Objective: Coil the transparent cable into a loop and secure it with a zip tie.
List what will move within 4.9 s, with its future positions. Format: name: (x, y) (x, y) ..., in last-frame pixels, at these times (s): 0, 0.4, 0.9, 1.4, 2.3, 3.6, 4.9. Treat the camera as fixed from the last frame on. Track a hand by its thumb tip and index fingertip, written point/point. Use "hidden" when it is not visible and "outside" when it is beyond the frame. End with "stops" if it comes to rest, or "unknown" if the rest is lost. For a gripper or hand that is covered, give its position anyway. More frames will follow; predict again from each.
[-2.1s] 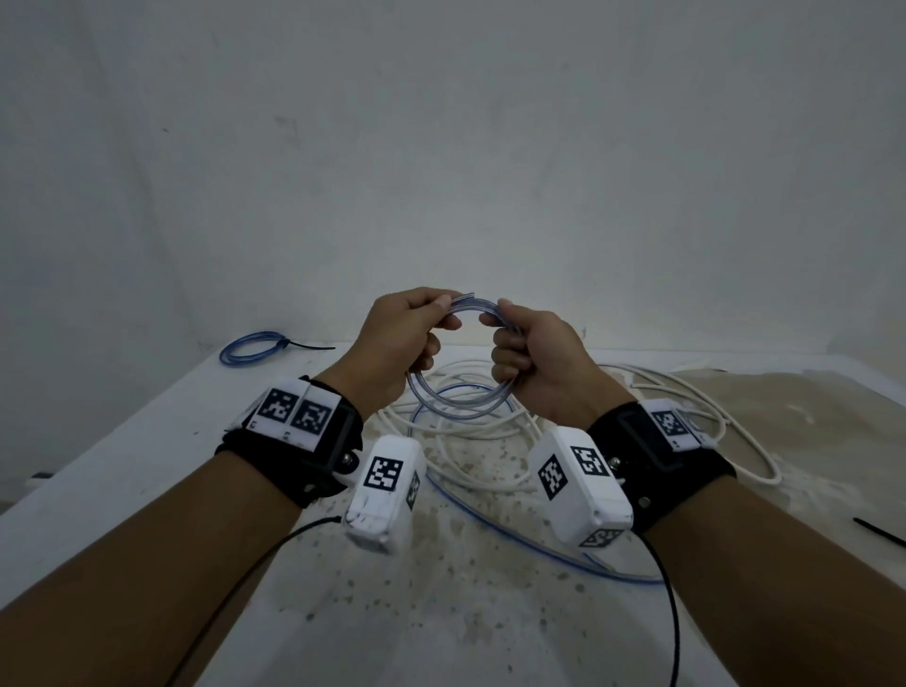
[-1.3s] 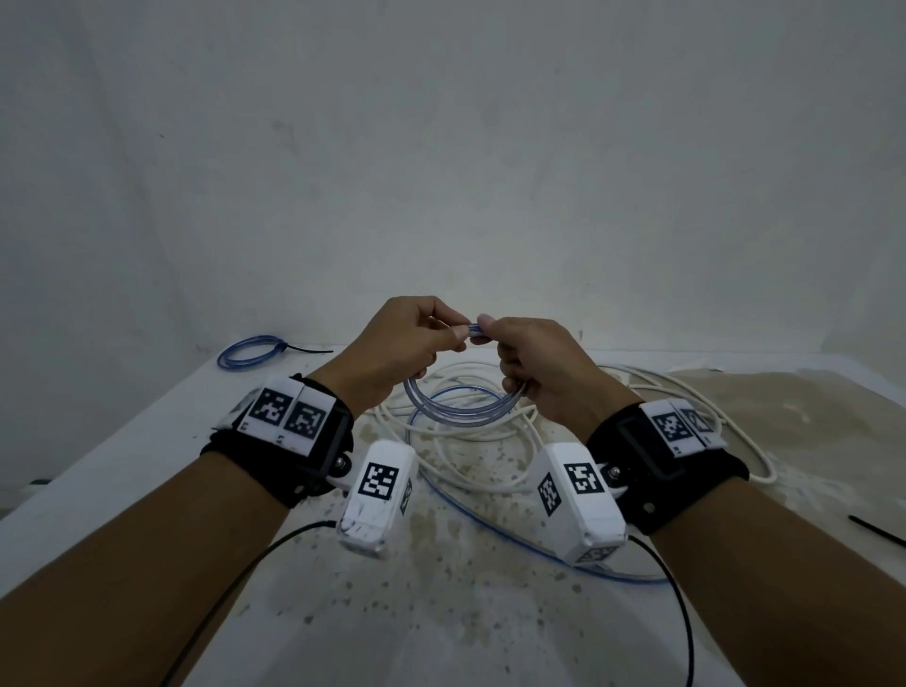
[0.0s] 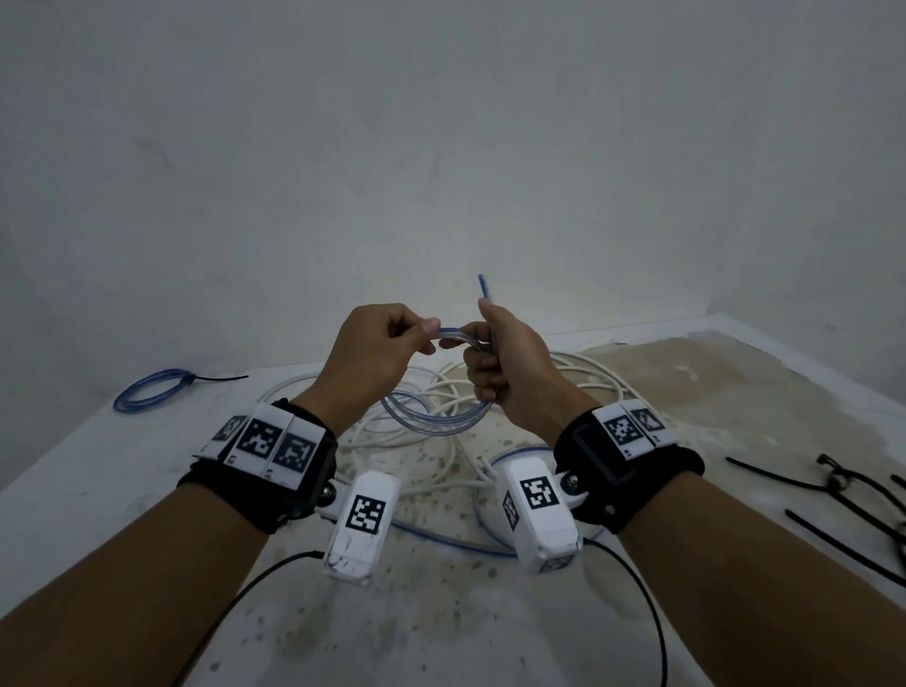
transparent blue-tinted cable: (437, 382) (433, 391) (420, 396) (539, 422) (548, 424) (379, 391) (365, 386)
black zip tie: hidden hidden hidden hidden (671, 336) (393, 357) (378, 357)
left hand: (434, 315)/(435, 337) (434, 330)/(417, 322) (419, 334)/(427, 347) (552, 359)/(553, 374) (561, 357)/(562, 374) (379, 339)/(387, 339) (362, 329)/(372, 329)
right hand: (485, 296)/(445, 345) (448, 331)/(446, 362) (437, 329)/(430, 363) (667, 388)/(684, 411) (679, 343)/(675, 340) (386, 332)/(389, 330) (389, 321)/(384, 316)

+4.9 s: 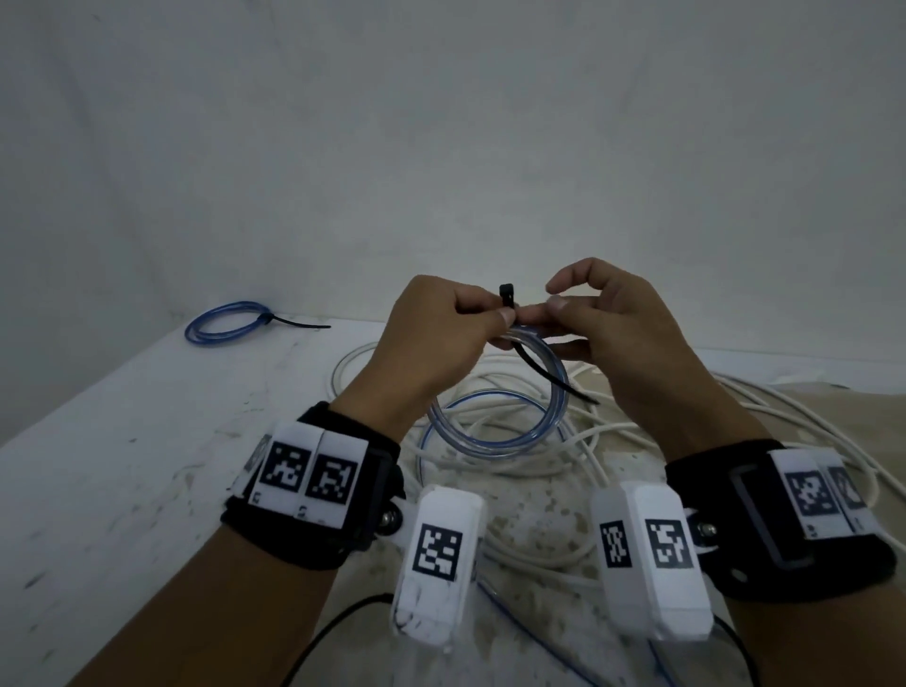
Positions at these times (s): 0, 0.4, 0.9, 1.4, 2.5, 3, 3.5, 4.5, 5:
transparent blue-tinted cable: (498, 394) (477, 382) (507, 414) (492, 408) (485, 429) (490, 427) (503, 414) (529, 423) (537, 415)
black zip tie: (525, 354) (496, 312) (518, 329) (494, 325) (521, 363) (530, 374) (538, 338) (536, 325) (569, 307)
left hand: (510, 307)/(525, 310) (469, 298)/(477, 302) (510, 328)/(518, 333) (486, 328)/(495, 333) (508, 355)/(518, 369) (515, 351)/(533, 367) (527, 333)/(538, 346) (521, 335)/(532, 345) (540, 327)/(551, 331)
right hand: (551, 303)/(549, 294) (489, 307)/(486, 308) (518, 293)/(525, 267) (518, 311)/(501, 304) (525, 331)/(514, 332) (513, 325)/(522, 330) (532, 297)/(525, 317) (529, 316)/(533, 329) (564, 284)/(570, 293)

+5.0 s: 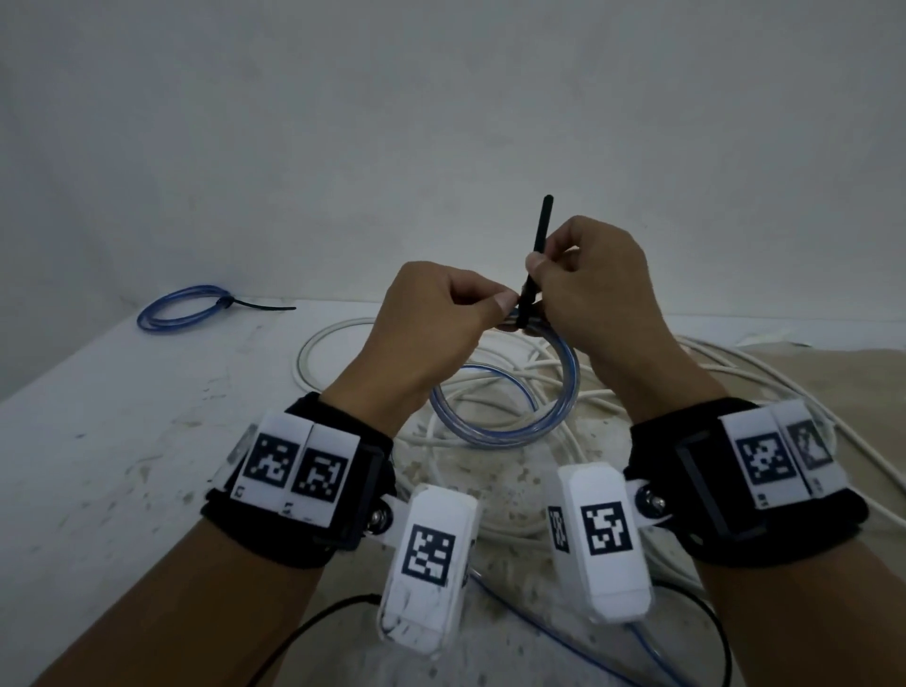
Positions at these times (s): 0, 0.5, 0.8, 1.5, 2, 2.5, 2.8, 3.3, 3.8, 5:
transparent blue-tinted cable: (504, 384) (496, 367) (496, 369) (513, 371) (518, 374) (520, 382) (520, 386) (523, 391) (520, 394) (266, 285)
black zip tie: (534, 272) (513, 259) (517, 256) (537, 253) (532, 254) (533, 257) (536, 264) (538, 274) (552, 277) (353, 246)
left hand: (504, 293)/(516, 297) (490, 275)/(495, 283) (493, 272)/(501, 280) (520, 296)/(525, 293) (517, 300)/(529, 301) (531, 287)/(540, 309) (538, 301)/(542, 320) (537, 316)/(540, 329) (545, 315)/(547, 336) (179, 229)/(221, 258)
right hand: (528, 249)/(534, 257) (500, 272)/(505, 263) (501, 284)/(511, 272) (521, 255)/(535, 263) (520, 253)/(534, 265) (524, 261)/(535, 271) (528, 272)/(540, 281) (530, 281)/(540, 291) (541, 290)/(550, 303) (337, 179)/(301, 238)

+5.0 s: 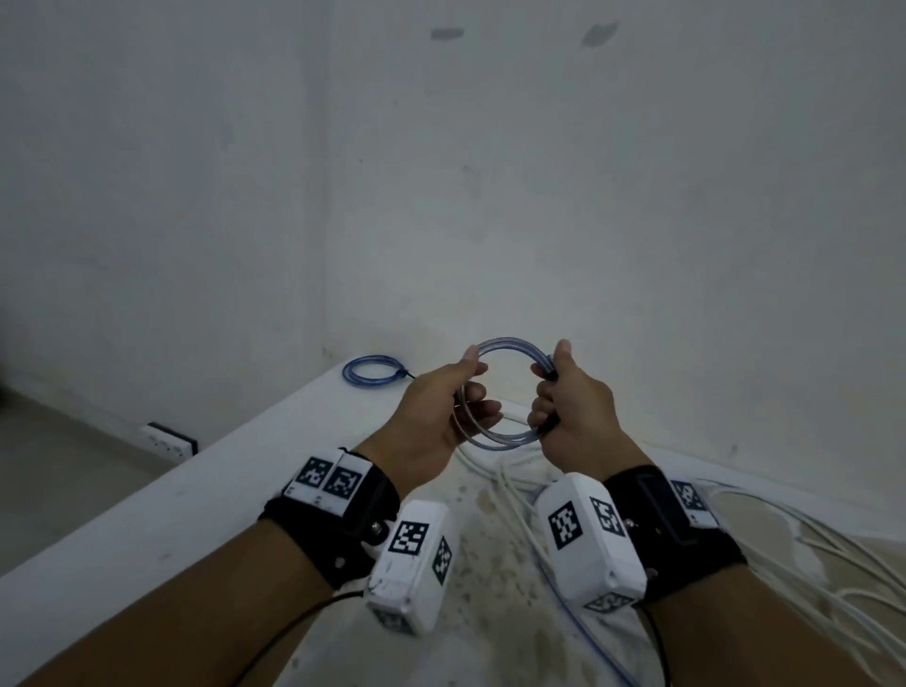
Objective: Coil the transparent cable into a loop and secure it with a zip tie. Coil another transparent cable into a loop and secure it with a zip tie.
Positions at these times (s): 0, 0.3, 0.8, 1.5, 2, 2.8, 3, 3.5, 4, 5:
transparent blue-tinted cable: (505, 394) (428, 381) (385, 377) (381, 358) (376, 365) stops
black zip tie: (549, 375) (472, 371) (428, 374) hidden hidden (425, 371) stops
transparent blue-tinted cable: (580, 628) (580, 628) (580, 628) (580, 628) (580, 628) (580, 628) (580, 628) (590, 661) (603, 616) (631, 460)
left hand: (473, 352)/(487, 372) (390, 344)/(409, 354) (359, 346)/(375, 355) (370, 334)/(368, 349) (363, 362)/(330, 347) (508, 453)/(501, 445) (550, 526)/(546, 492) (541, 554)/(534, 561) (548, 516)/(563, 530) (563, 332)/(561, 349)
right hand: (563, 339)/(531, 369) (477, 346)/(480, 383) (414, 357)/(410, 380) (409, 357)/(414, 360) (393, 357)/(403, 368) (618, 439)/(638, 448) (695, 543)/(727, 526) (706, 596)/(734, 576) (700, 549)/(724, 563) (862, 552)/outside

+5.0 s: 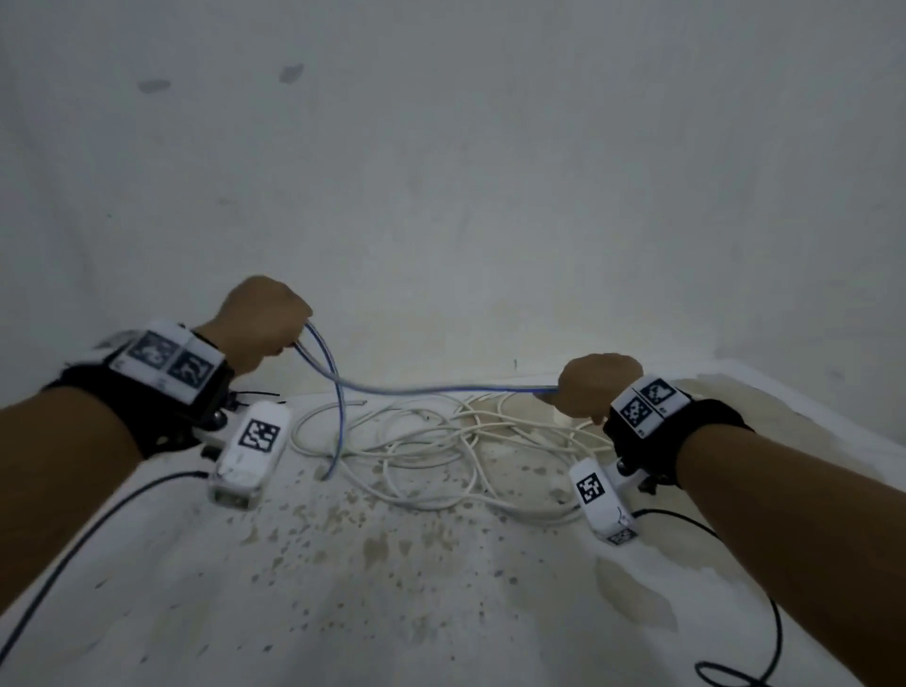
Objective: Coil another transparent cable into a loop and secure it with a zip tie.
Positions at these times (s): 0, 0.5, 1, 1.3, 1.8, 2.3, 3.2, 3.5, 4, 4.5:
transparent blue-tinted cable: (403, 390) (435, 406) (419, 431) (427, 416) (466, 405) (425, 380) (417, 409) (415, 412) (395, 409) (398, 411)
left hand: (301, 311)/(304, 324) (471, 325)/(464, 363) (446, 412)/(427, 422) (359, 322)/(372, 330) (386, 362)/(373, 394) (367, 381)/(377, 378) (373, 360)/(380, 367) (399, 348)/(401, 360) (375, 340)/(379, 355) (374, 345)/(381, 361)
right hand: (534, 387)/(585, 406) (445, 315)/(440, 351) (402, 283)/(404, 308) (479, 264)/(475, 294) (520, 277)/(500, 294) (472, 339)/(454, 354) (408, 346)/(394, 374) (404, 349)/(395, 381) (420, 331)/(432, 350) (413, 343)/(406, 368)

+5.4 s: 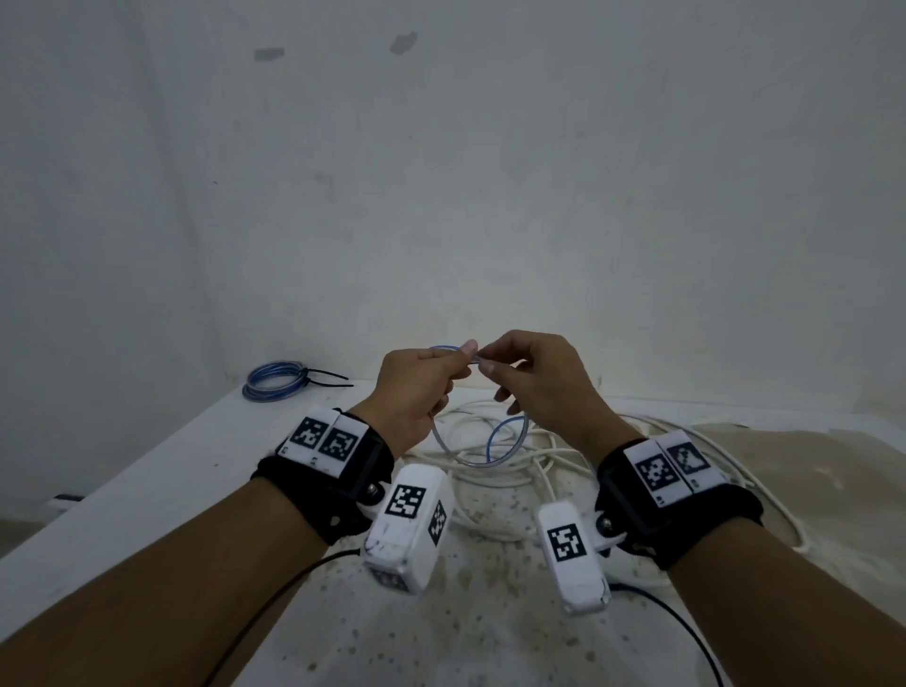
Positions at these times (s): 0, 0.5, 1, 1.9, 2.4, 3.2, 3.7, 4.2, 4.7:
transparent blue-tinted cable: (480, 408) (477, 413) (466, 418) (529, 297) (571, 328) (505, 378) (474, 375) (487, 374) (489, 388)
left hand: (473, 344)/(471, 360) (483, 363)/(479, 369) (474, 375)/(470, 381) (532, 375)/(590, 482) (513, 343)/(514, 341) (455, 321)/(473, 314) (454, 306)/(461, 318) (473, 312)/(494, 319) (507, 312)/(495, 340)
right hand: (482, 362)/(480, 361) (507, 355)/(497, 369) (507, 363)/(501, 381) (570, 249)/(558, 265) (630, 289)/(620, 305) (526, 339)/(524, 355) (506, 341)/(501, 358) (524, 341)/(520, 357) (507, 353)/(504, 373)

